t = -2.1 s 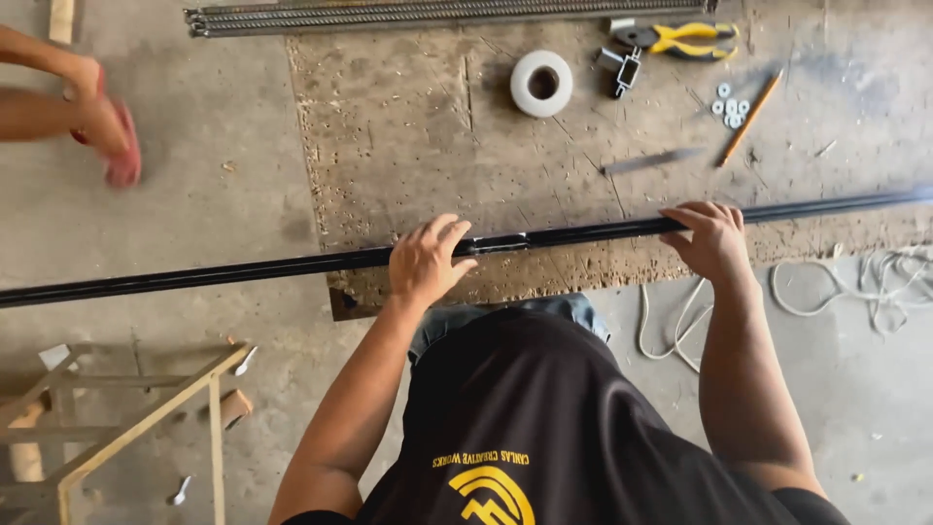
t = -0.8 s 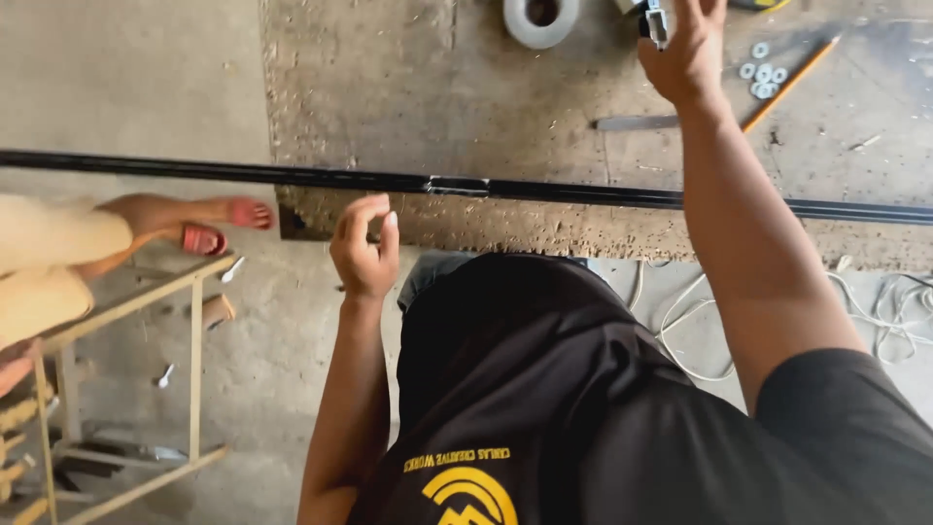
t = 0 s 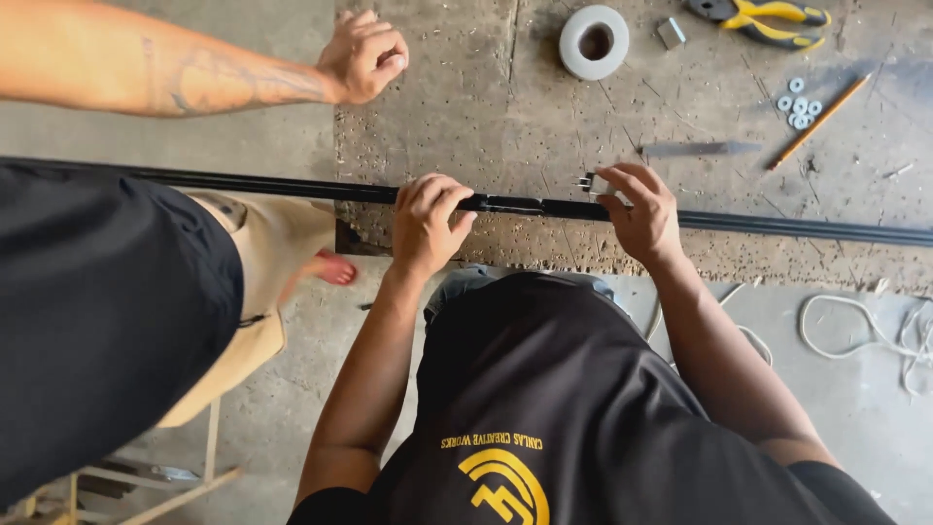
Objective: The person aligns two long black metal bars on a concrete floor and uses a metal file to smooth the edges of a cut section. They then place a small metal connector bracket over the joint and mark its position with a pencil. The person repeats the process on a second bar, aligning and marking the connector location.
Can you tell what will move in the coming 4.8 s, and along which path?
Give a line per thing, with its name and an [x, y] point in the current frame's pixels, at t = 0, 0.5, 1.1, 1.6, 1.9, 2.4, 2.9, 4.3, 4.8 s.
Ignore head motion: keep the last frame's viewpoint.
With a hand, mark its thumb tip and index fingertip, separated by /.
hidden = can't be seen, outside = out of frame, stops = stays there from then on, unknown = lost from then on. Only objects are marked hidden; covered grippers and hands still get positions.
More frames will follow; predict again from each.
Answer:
long black metal bar: [513, 204] [539, 203] [524, 204] [534, 205] [537, 207] [514, 205] [517, 201] [528, 206] [526, 202]
small metal connector bracket: [599, 184] [543, 199] [524, 198] [537, 188] [538, 195] [585, 197] [518, 200] stops
left hand: [472, 211]/[469, 191] [516, 209]/[519, 184] [501, 193]/[505, 182] [510, 192]/[506, 175] [514, 198]/[510, 181] [482, 207]/[486, 184] [475, 205]/[478, 194] [498, 192]/[493, 192] [487, 193]/[492, 178]
right hand: [600, 192]/[601, 168] [552, 203]/[559, 179] [546, 199]/[549, 176] [559, 195]/[569, 177] [563, 199]/[572, 185] [564, 193]/[571, 184] [543, 206]/[542, 196] stops

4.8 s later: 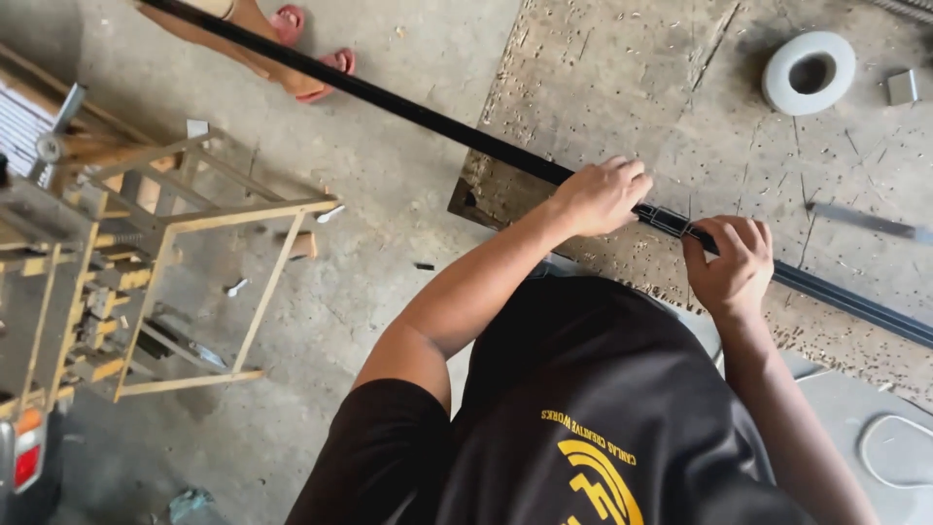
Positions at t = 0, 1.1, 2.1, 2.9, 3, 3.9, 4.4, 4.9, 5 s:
left hand: [630, 198]/[641, 185] [625, 208]/[646, 200] [645, 207]/[653, 204] [643, 208]/[652, 204] [641, 208]/[652, 204] [634, 201]/[650, 205] [635, 200]/[644, 207] [633, 207]/[650, 199] [634, 206]/[650, 200]

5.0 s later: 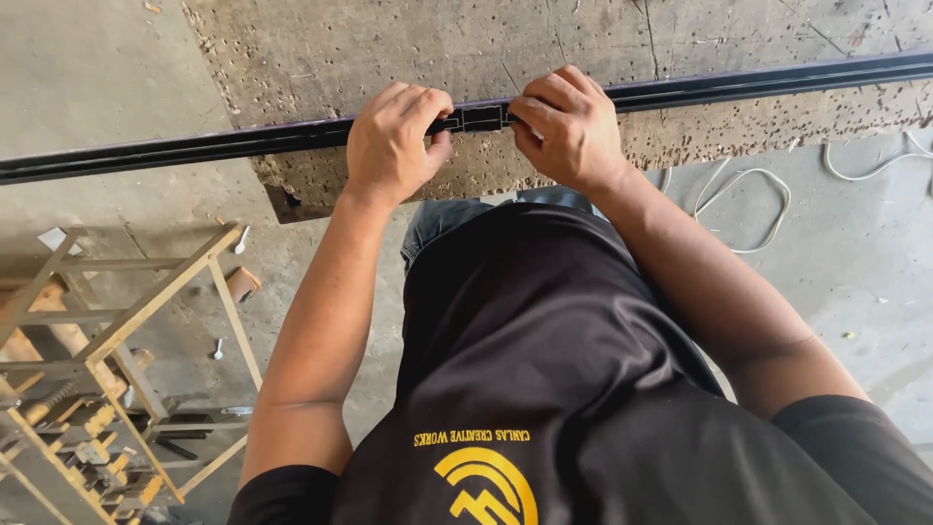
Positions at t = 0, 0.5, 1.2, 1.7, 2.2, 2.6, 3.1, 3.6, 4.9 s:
left hand: [439, 121]/[445, 110] [481, 134]/[473, 103] [481, 119]/[474, 105] [470, 117]/[472, 106] [472, 127]/[472, 102] [471, 131]/[471, 101] [472, 131]/[468, 106] [474, 127]/[470, 105] [482, 133]/[475, 108]
right hand: [516, 112]/[511, 108] [513, 113]/[509, 106] [527, 114]/[531, 102] [517, 112]/[515, 104] [515, 113]/[514, 105] [515, 116]/[516, 105] [524, 118]/[527, 107] [540, 110]/[532, 101] [569, 138]/[569, 101]

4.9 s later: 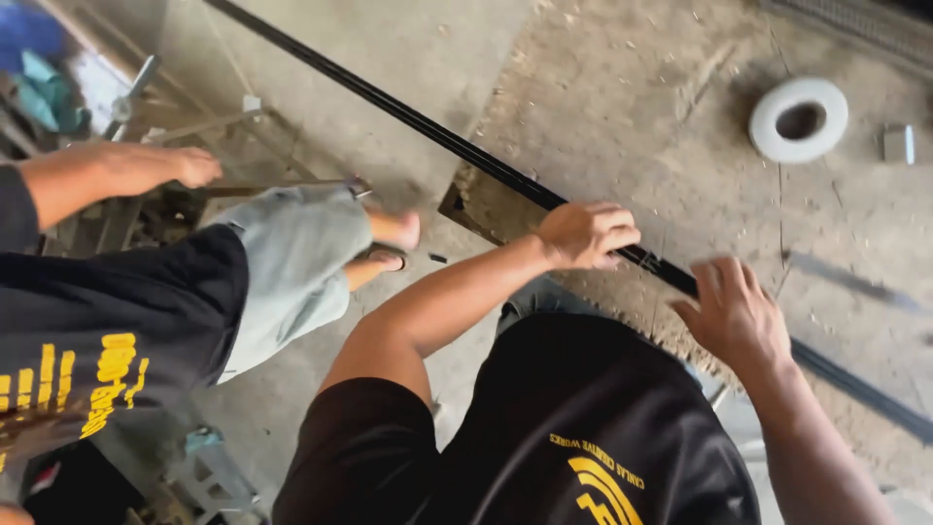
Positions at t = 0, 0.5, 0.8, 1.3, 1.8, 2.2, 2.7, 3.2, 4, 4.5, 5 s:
long black metal bar: [630, 251] [707, 264] [823, 299] [855, 347] [918, 378] outside [838, 337] [756, 272] [732, 263] [766, 279] [776, 293]
small metal connector bracket: [634, 255] [714, 270] [809, 298] [853, 352] [924, 385] outside [831, 338] [737, 266] [715, 257] [757, 276] [776, 294]
left hand: [626, 259]/[636, 240] [696, 266]/[714, 253] [788, 297]/[812, 278] [827, 342]/[853, 331] [900, 376]/[929, 366] [926, 374]/outside [813, 331]/[840, 321] [718, 262]/[746, 252] [698, 253]/[721, 245] [741, 273]/[764, 262] [762, 291]/[778, 277]
right hand: [684, 307]/[702, 283] [799, 337]/[810, 324] outside outside outside outside outside [835, 342]/[833, 337] [817, 326]/[811, 321] [847, 341]/[850, 328] [857, 358]/[878, 344]

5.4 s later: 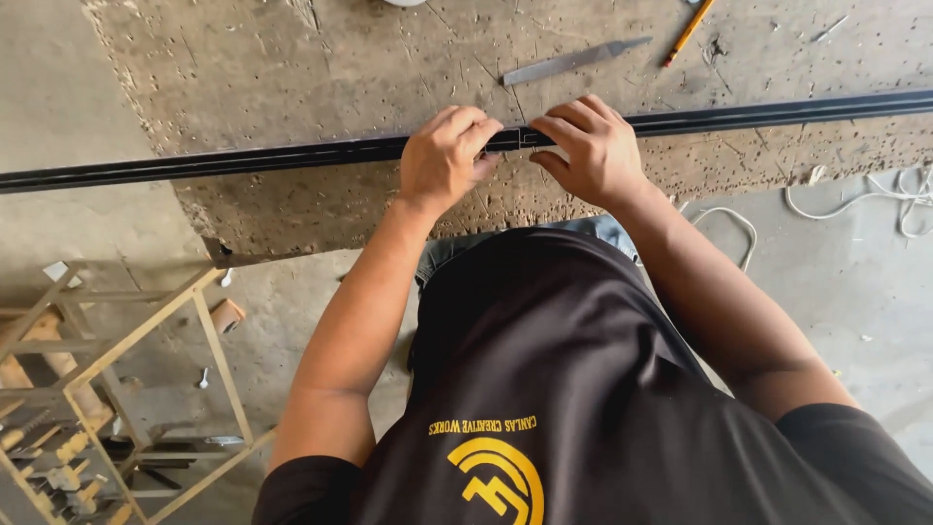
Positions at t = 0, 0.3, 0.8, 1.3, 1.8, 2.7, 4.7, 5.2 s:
right hand: [527, 150]/[535, 121] [522, 137]/[530, 124] [569, 123]/[548, 125] [559, 133]/[553, 120] [569, 132]/[556, 123] [529, 143]/[532, 133] unknown

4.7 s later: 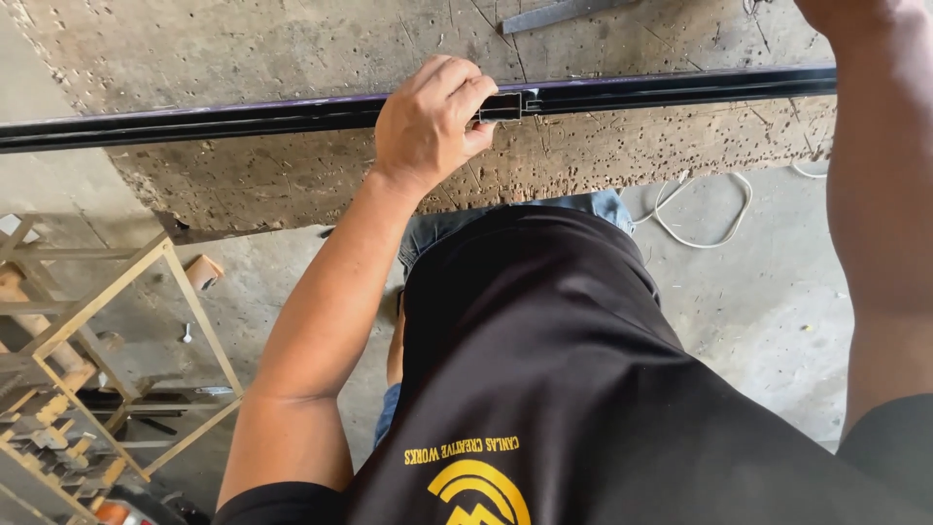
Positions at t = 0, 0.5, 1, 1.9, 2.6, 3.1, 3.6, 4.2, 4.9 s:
left hand: [486, 115]/[487, 95] [488, 112]/[486, 93] [485, 109]/[484, 89] [498, 109]/[482, 90] [458, 113]/[448, 91] [452, 102]/[450, 101] [446, 97]/[454, 100] [446, 99]/[448, 104] [451, 104]/[444, 104]

